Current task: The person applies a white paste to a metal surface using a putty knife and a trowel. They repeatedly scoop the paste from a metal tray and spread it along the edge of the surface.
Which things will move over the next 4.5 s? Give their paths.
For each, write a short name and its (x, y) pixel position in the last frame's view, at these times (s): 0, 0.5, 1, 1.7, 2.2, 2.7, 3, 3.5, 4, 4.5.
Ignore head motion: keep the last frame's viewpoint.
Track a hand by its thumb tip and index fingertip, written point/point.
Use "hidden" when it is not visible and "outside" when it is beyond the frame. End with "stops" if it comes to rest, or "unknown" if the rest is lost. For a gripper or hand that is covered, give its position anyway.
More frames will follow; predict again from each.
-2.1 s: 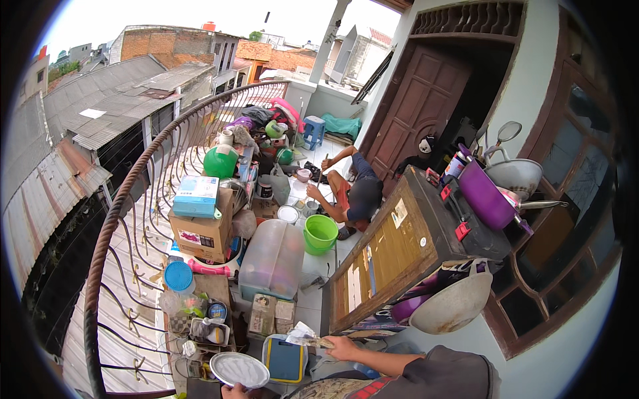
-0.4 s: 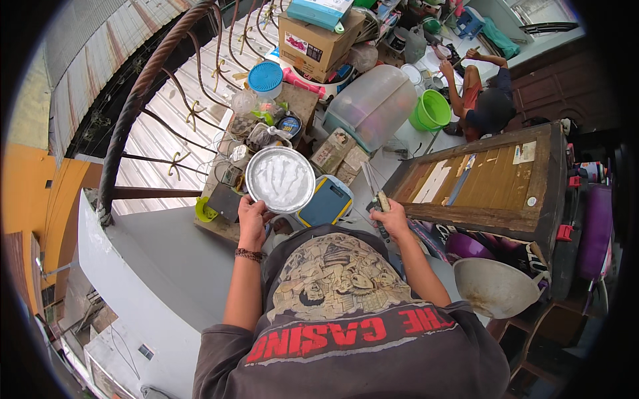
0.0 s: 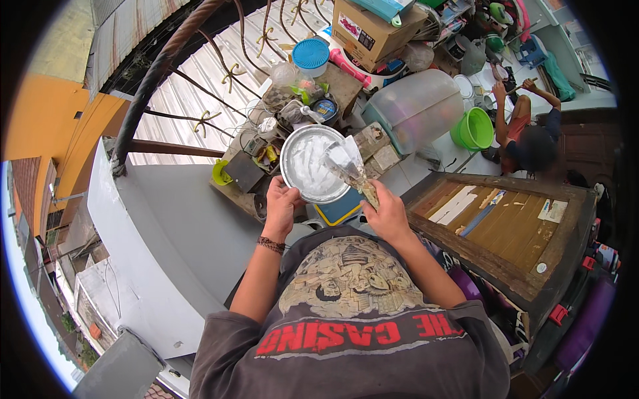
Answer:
round tray with white paste: (318, 164) (328, 177) (327, 187) (332, 191) (370, 183) (400, 186) (407, 221) (398, 206) (396, 213) (391, 207)
pair of putty knives: (357, 180) (354, 192) (354, 206) (392, 208) (412, 189) (437, 189) (438, 219) (431, 205) (427, 213) (420, 207)
left hand: (298, 188)/(292, 178) (315, 199)/(310, 190) (318, 202)/(314, 196) (321, 210)/(316, 202) (356, 204)/(350, 195) (362, 248)/(361, 243) (351, 247)/(352, 244) (333, 239)/(337, 239) (331, 240)/(328, 238) (328, 236)/(334, 236)
right hand: (366, 201)/(373, 182) (364, 210)/(367, 191) (364, 223)/(368, 204) (377, 223)/(383, 214) (405, 194)/(403, 189) (426, 194)/(429, 189) (427, 222)/(431, 219) (419, 210)/(423, 208) (416, 216)/(421, 214) (412, 211)/(416, 209)

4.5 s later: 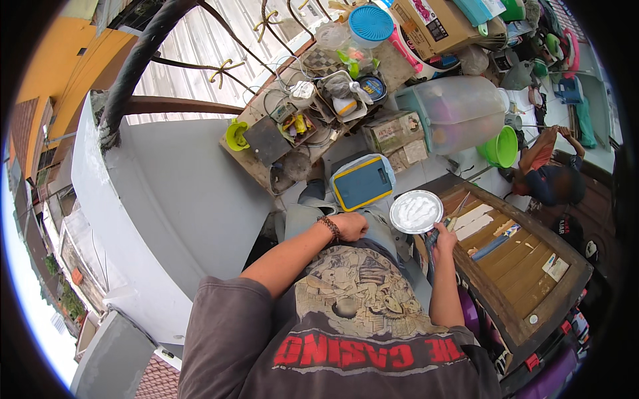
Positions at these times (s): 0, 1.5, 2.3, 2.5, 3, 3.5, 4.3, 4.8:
round tray with white paste: (416, 211) (422, 209) (453, 191) (460, 180) (464, 181) (456, 168) (465, 150) (464, 155)
pair of putty knives: (444, 220) (453, 228) (483, 222) (487, 207) (491, 204) (493, 194) (498, 166) (493, 169)
left hand: (354, 235)/(359, 236) (305, 204)/(297, 201) (403, 161)/(403, 163) (434, 158)/(435, 156) (438, 161)/(438, 159) (421, 149)/(423, 146) (386, 144)/(372, 157) (364, 186)/(353, 191)
right hand: (436, 223)/(440, 221) (439, 228)/(445, 224) (473, 224)/(474, 213) (477, 210)/(478, 199) (480, 212)/(481, 197) (480, 201)/(483, 186) (487, 170)/(488, 163) (482, 172)/(484, 170)

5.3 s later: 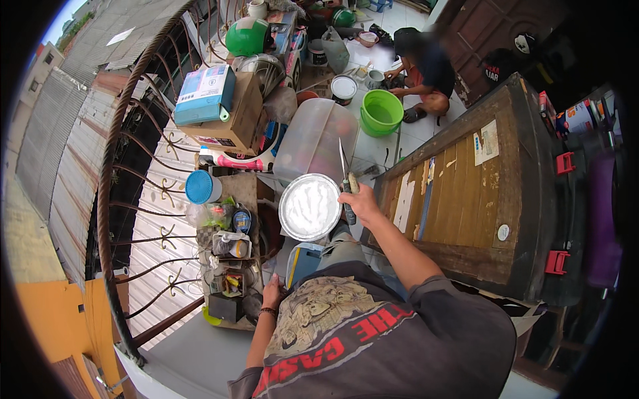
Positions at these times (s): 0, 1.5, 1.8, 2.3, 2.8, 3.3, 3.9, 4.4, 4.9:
round tray with white paste: (310, 206) (300, 227) (289, 227) (278, 236) (284, 235) (287, 232) (292, 228) (303, 189) (310, 176)
pair of putty knives: (348, 183) (341, 196) (329, 196) (318, 202) (324, 202) (327, 201) (333, 197) (343, 169) (341, 154)
left hand: (273, 274)/(281, 285) (272, 250)/(281, 247) (259, 250)/(265, 248) (250, 260)/(258, 256) (257, 257)/(265, 254) (260, 256)/(268, 251) (264, 249)/(272, 247) (275, 208)/(283, 209) (314, 269)/(318, 277)
right hand: (340, 199)/(343, 192) (331, 215)/(332, 203) (321, 217)/(320, 206) (311, 222)/(309, 210) (316, 220)/(316, 211) (320, 219)/(319, 208) (326, 217)/(324, 205) (336, 184)/(334, 175) (337, 168)/(336, 165)

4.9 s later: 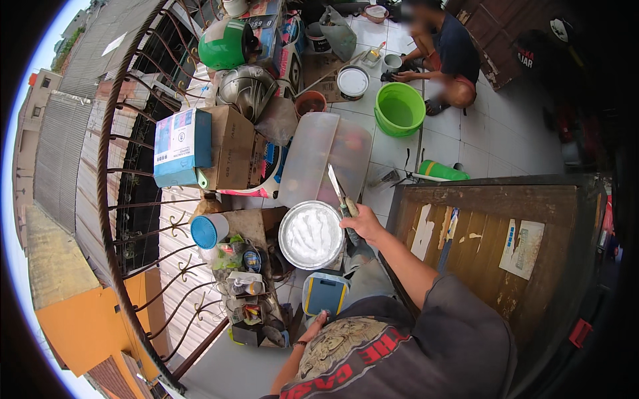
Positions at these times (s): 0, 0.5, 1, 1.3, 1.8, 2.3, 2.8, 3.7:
round tray with white paste: (312, 234) (322, 249) (324, 270) (325, 273) (332, 275) (329, 279) (328, 273) (431, 117)
pair of putty knives: (346, 203) (367, 234) (378, 266) (380, 269) (386, 270) (384, 273) (382, 268) (456, 139)
left hand: (324, 310)/(330, 312) (316, 311)/(311, 315) (262, 304)/(263, 309) (273, 321)/(271, 322) (273, 310)/(271, 311) (287, 294)/(285, 294) (276, 315)/(272, 318) (298, 294)/(289, 295)
right hand: (341, 224)/(341, 215) (354, 249)/(357, 241) (363, 279)/(366, 269) (364, 280)/(367, 270) (371, 282)/(374, 271) (368, 285)/(371, 274) (367, 281)/(370, 268) (445, 131)/(448, 137)

